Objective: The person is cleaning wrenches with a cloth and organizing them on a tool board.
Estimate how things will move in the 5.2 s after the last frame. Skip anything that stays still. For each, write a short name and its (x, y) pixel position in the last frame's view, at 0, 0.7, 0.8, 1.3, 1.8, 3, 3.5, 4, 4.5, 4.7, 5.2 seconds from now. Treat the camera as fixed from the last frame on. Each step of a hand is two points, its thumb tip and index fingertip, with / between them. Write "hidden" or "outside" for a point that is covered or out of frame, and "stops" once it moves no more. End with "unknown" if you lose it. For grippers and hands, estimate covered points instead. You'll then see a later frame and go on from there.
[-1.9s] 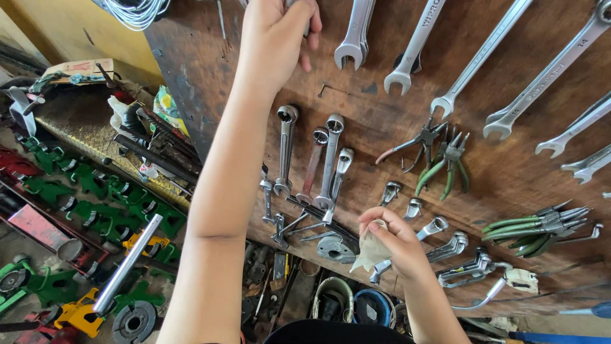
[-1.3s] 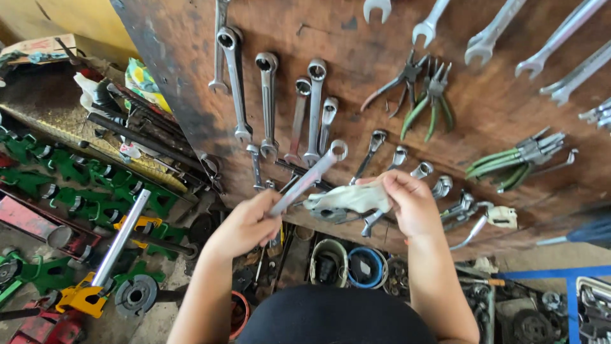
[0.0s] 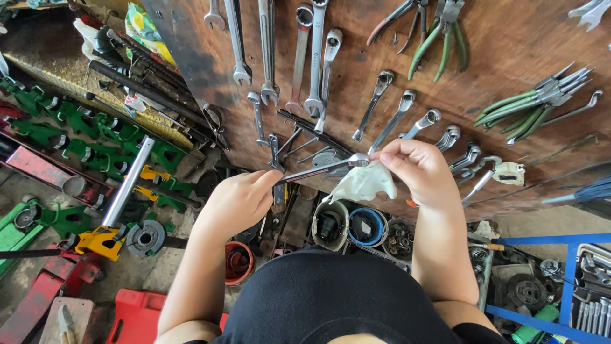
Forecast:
silver combination wrench: (313, 172) (316, 176) (318, 174) (327, 181) (320, 181) (322, 190) (320, 193) (324, 198) (327, 196) (332, 204) (344, 196)
white cloth: (365, 183) (374, 175) (376, 173) (378, 183) (365, 176) (365, 188) (366, 194) (359, 195) (358, 179) (368, 200) (373, 176)
left hand: (271, 191)/(276, 178) (275, 195)/(280, 181) (277, 194)/(281, 180) (286, 200)/(291, 187) (282, 200)/(287, 186) (286, 207)/(291, 192) (284, 211)/(289, 196) (286, 215)/(291, 200) (300, 213)/(303, 198) (294, 213)/(299, 200) (312, 217)/(316, 201)
right hand: (385, 156)/(377, 160) (391, 147)/(384, 155) (389, 149)/(381, 152) (383, 149)/(380, 148) (379, 161)/(374, 158) (377, 183)/(380, 165) (382, 192)/(388, 172) (362, 201)/(367, 186) (382, 178)/(383, 171) (374, 201)/(379, 191) (401, 179)/(397, 172)

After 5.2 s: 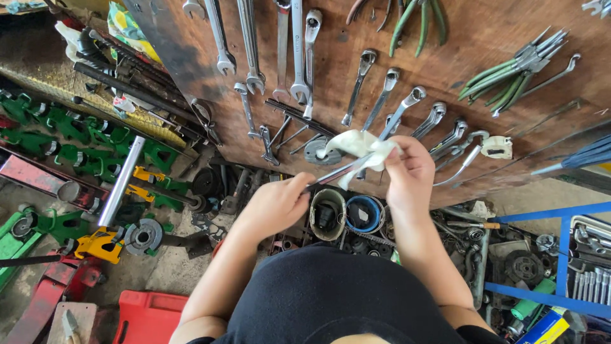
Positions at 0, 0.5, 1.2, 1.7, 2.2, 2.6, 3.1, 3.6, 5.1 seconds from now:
silver combination wrench: (336, 173) (329, 174) (332, 171) (344, 165) (350, 174) (326, 180) (335, 183) (327, 190) (323, 215)
white cloth: (363, 151) (361, 168) (363, 170) (377, 156) (379, 149) (369, 174) (370, 156) (368, 163) (345, 210)
left hand: (305, 196)/(309, 180) (297, 191)/(302, 177) (296, 185)/(302, 170) (311, 184)/(315, 164) (324, 197)/(324, 178) (293, 191)/(295, 171) (313, 205)/(309, 181) (304, 212)/(300, 187) (288, 241)/(284, 217)
right hand: (390, 151)/(386, 146) (377, 160)/(377, 155) (377, 164)/(375, 159) (389, 151)/(387, 145) (399, 151)/(397, 142) (376, 172)/(373, 165) (379, 162)/(382, 147) (374, 172)/(369, 164) (361, 208)/(361, 193)

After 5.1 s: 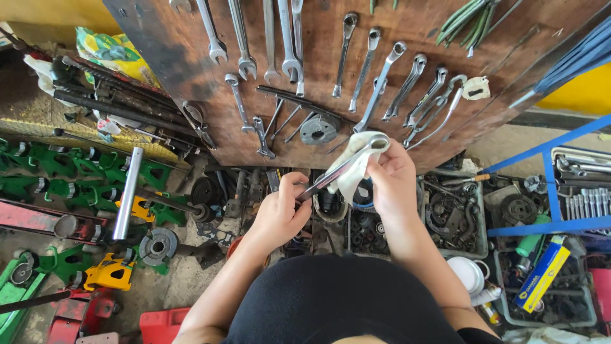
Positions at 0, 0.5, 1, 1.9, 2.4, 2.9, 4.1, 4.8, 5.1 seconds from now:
silver combination wrench: (336, 172) (377, 179) (399, 201) (427, 215) (417, 212) (405, 219) (418, 233) (415, 229) (412, 232)
white cloth: (355, 162) (368, 179) (411, 178) (421, 250) (422, 251) (452, 222) (464, 233) (464, 225) (445, 215)
left hand: (309, 202)/(302, 180) (345, 210)/(338, 187) (379, 228)/(367, 209) (428, 224)/(434, 205) (409, 196)/(416, 198) (381, 215)/(386, 211) (387, 233)/(396, 230) (390, 232)/(398, 227) (399, 236)/(402, 229)
right hand: (369, 157)/(366, 144) (379, 177)/(371, 171) (426, 177)/(419, 172) (422, 240)/(414, 240) (431, 250)/(425, 249) (461, 223)/(449, 216) (476, 224)/(469, 221) (472, 222)/(464, 222) (449, 226)/(442, 217)

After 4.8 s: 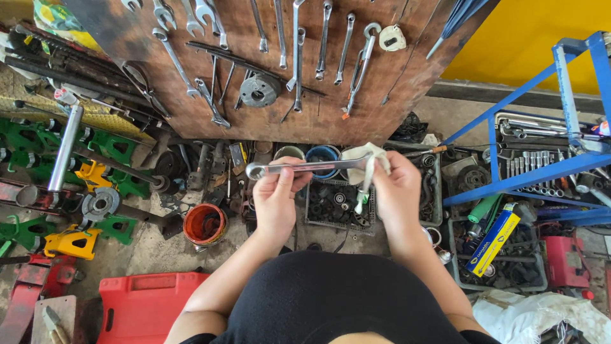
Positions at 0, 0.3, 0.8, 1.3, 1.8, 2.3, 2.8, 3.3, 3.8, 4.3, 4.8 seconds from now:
silver combination wrench: (311, 166) (304, 166) (304, 167) (302, 171) (307, 172) (302, 163) (288, 154) (297, 155) (278, 161) (280, 163) (292, 169)
white cloth: (366, 165) (349, 157) (351, 159) (352, 168) (352, 165) (344, 156) (341, 166) (338, 164) (327, 210) (336, 200) (344, 199)
left hand: (287, 169)/(296, 164) (290, 171)/(295, 164) (290, 174)/(294, 166) (286, 174)/(292, 169) (287, 175)/(294, 171) (280, 167)/(287, 161) (262, 149)/(270, 146) (267, 153)/(275, 151) (253, 149)/(260, 146) (258, 155)/(265, 152) (270, 161)/(277, 158)
right hand: (372, 161)/(366, 162) (352, 166)/(347, 159) (353, 160)/(350, 156) (353, 166)/(354, 162) (355, 166)/(357, 162) (352, 157)/(351, 155) (344, 166)/(343, 148) (345, 147)/(341, 141) (333, 187)/(323, 185) (346, 188)/(332, 181) (356, 192)/(343, 186)

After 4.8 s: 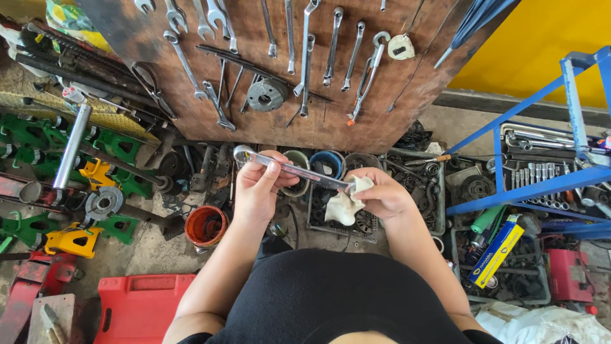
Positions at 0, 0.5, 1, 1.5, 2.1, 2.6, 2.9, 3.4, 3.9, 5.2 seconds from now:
silver combination wrench: (296, 171) (296, 173) (296, 170) (294, 163) (288, 160) (284, 159) (283, 160) (288, 163) (289, 170) (293, 164)
white cloth: (347, 202) (346, 204) (341, 197) (347, 180) (338, 179) (337, 178) (334, 181) (341, 180) (341, 186) (349, 178)
left hand: (274, 163)/(282, 160) (273, 166)/(280, 161) (270, 162)/(278, 159) (267, 155)/(274, 153) (260, 150)/(268, 148) (257, 149)/(265, 148) (256, 151)/(264, 150) (261, 155)/(268, 153) (262, 163)/(270, 161) (269, 158)/(277, 155)
right hand: (359, 195)/(347, 189) (360, 196)/(350, 190) (354, 189)/(351, 175) (351, 181)/(354, 166) (340, 178)/(337, 165) (337, 178)/(333, 165) (342, 174)/(345, 161) (347, 174)/(350, 164) (344, 181)/(348, 169) (351, 176)/(349, 172)

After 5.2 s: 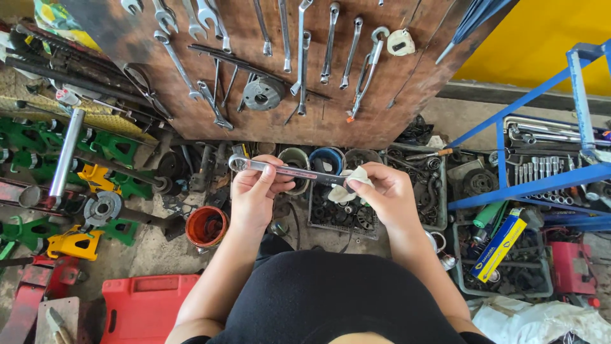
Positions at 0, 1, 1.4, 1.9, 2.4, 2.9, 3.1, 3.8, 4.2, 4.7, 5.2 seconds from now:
silver combination wrench: (293, 171) (281, 165) (281, 166) (286, 171) (286, 175) (279, 176) (278, 174) (286, 177) (282, 171) (287, 172) (295, 172)
white cloth: (350, 185) (341, 186) (342, 186) (347, 188) (345, 181) (340, 178) (339, 178) (343, 188) (341, 188) (336, 187) (346, 185)
left hand: (269, 166)/(276, 162) (258, 162)/(264, 157) (256, 164)/(261, 160) (261, 170)/(266, 166) (262, 174)/(268, 171) (255, 175)/(261, 172) (254, 174)/(260, 171) (263, 174)/(269, 171) (258, 167)/(263, 164) (266, 167)/(270, 164) (274, 169)/(279, 165)
right hand: (353, 183)/(350, 179) (345, 187)/(340, 174) (347, 186)/(336, 171) (361, 175)/(362, 171) (366, 168)/(364, 168) (365, 164)/(366, 168) (364, 165)/(364, 170) (349, 159)/(350, 158) (342, 175)/(358, 147) (334, 189)/(337, 176) (341, 183)/(343, 176)

